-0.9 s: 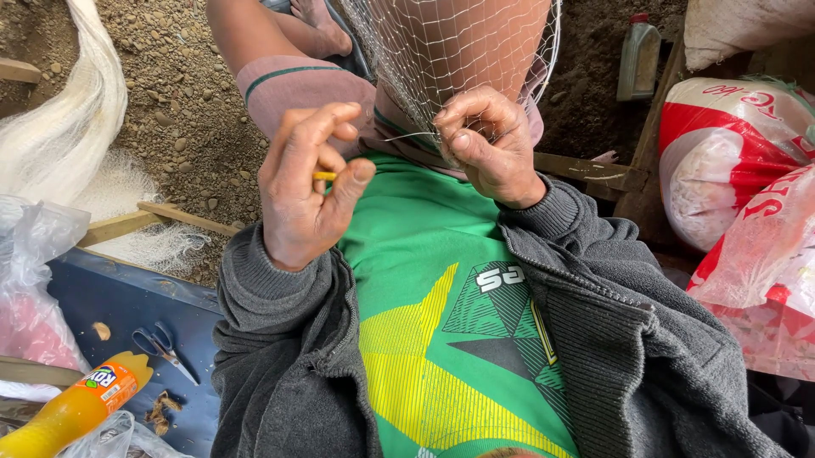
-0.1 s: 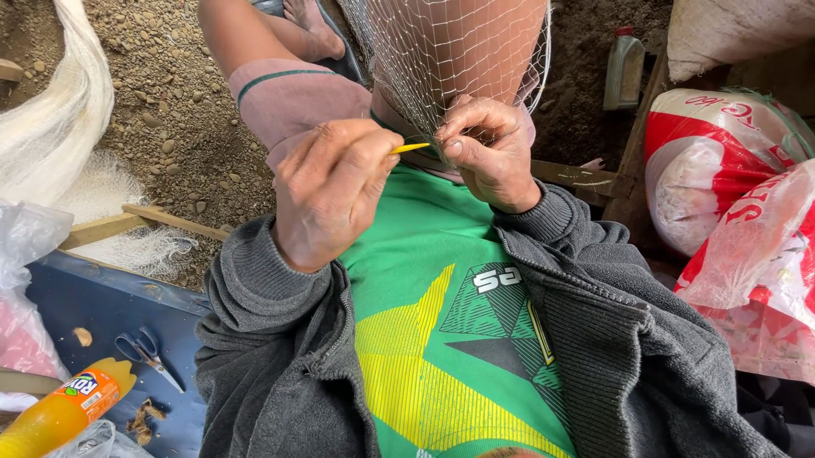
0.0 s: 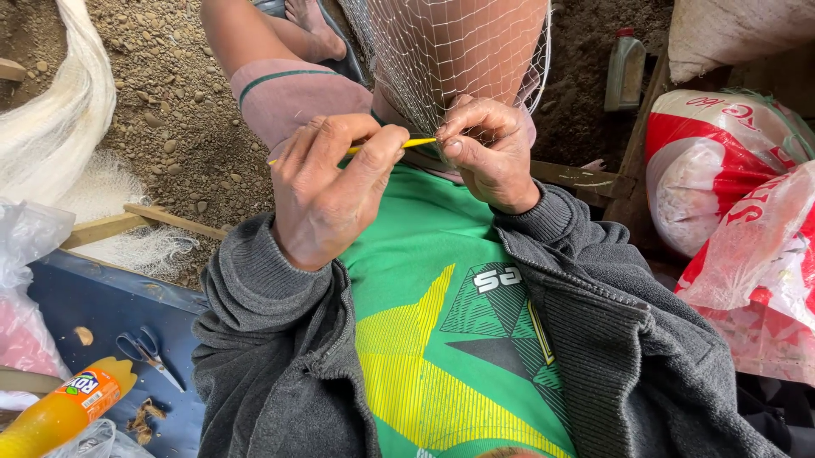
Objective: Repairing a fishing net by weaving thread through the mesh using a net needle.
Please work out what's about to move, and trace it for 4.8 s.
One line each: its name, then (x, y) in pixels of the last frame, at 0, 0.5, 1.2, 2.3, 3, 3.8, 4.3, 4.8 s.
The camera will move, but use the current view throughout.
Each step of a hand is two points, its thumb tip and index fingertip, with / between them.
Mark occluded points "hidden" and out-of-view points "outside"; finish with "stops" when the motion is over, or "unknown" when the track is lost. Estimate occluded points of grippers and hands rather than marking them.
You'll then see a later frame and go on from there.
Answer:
yellow net needle: (372, 148) (389, 141) (414, 195) (408, 184) (309, 194) (386, 224) (393, 240) (363, 232)
left hand: (393, 138)/(400, 132) (430, 161)/(421, 115) (396, 219)/(414, 206) (401, 180)/(405, 152) (323, 204)/(336, 186) (399, 202)/(420, 195) (403, 210)/(427, 205) (370, 204)/(400, 193)
right hand: (444, 141)/(447, 136) (446, 144)/(447, 138) (425, 141)/(428, 139) (432, 138)/(434, 137) (435, 146)/(435, 139) (430, 152)/(432, 144) (425, 145)/(431, 140) (460, 133)/(449, 133)

